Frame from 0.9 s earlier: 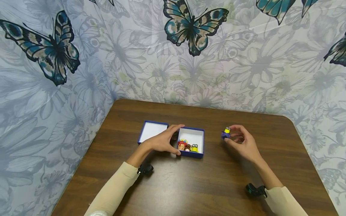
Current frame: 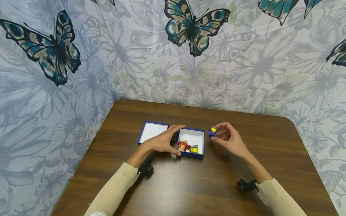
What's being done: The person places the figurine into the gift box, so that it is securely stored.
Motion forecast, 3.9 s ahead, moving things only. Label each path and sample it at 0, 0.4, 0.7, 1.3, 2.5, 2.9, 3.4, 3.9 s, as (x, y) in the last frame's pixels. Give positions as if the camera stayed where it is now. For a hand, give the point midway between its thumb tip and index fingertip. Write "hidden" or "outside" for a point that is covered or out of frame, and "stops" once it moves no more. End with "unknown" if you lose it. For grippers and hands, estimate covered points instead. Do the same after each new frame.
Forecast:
yellow and blue minion figurine: (212, 132) (204, 132) (200, 132) (196, 134) (192, 139) stops
right hand: (210, 132) (202, 132) (198, 132) (193, 134) (189, 139) (188, 139) (188, 139) (192, 136)

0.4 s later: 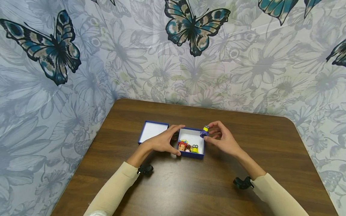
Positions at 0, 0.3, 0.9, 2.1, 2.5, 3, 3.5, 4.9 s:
yellow and blue minion figurine: (204, 131) (200, 131) (196, 133) (192, 138) stops
left hand: (179, 139) (179, 139) (179, 139) (179, 139) (179, 139) (179, 139) (179, 138) (157, 134)
right hand: (202, 132) (198, 132) (193, 134) (189, 139) (188, 139) (188, 139) (192, 136) (178, 133)

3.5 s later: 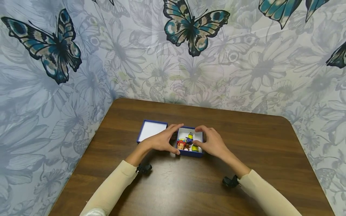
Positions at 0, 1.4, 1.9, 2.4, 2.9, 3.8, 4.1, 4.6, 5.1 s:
blue gift box lid with white interior: (152, 132) (152, 132) (152, 132) (151, 132) (151, 133) (152, 128) (159, 127) (171, 127) (179, 129)
left hand: (178, 138) (155, 134) (142, 130) (137, 133) (139, 132) (139, 128) (145, 127) (155, 128) (160, 127)
right hand: (190, 136) (176, 133) (162, 129) (155, 132) (155, 133) (158, 128) (166, 127) (180, 129) (187, 132)

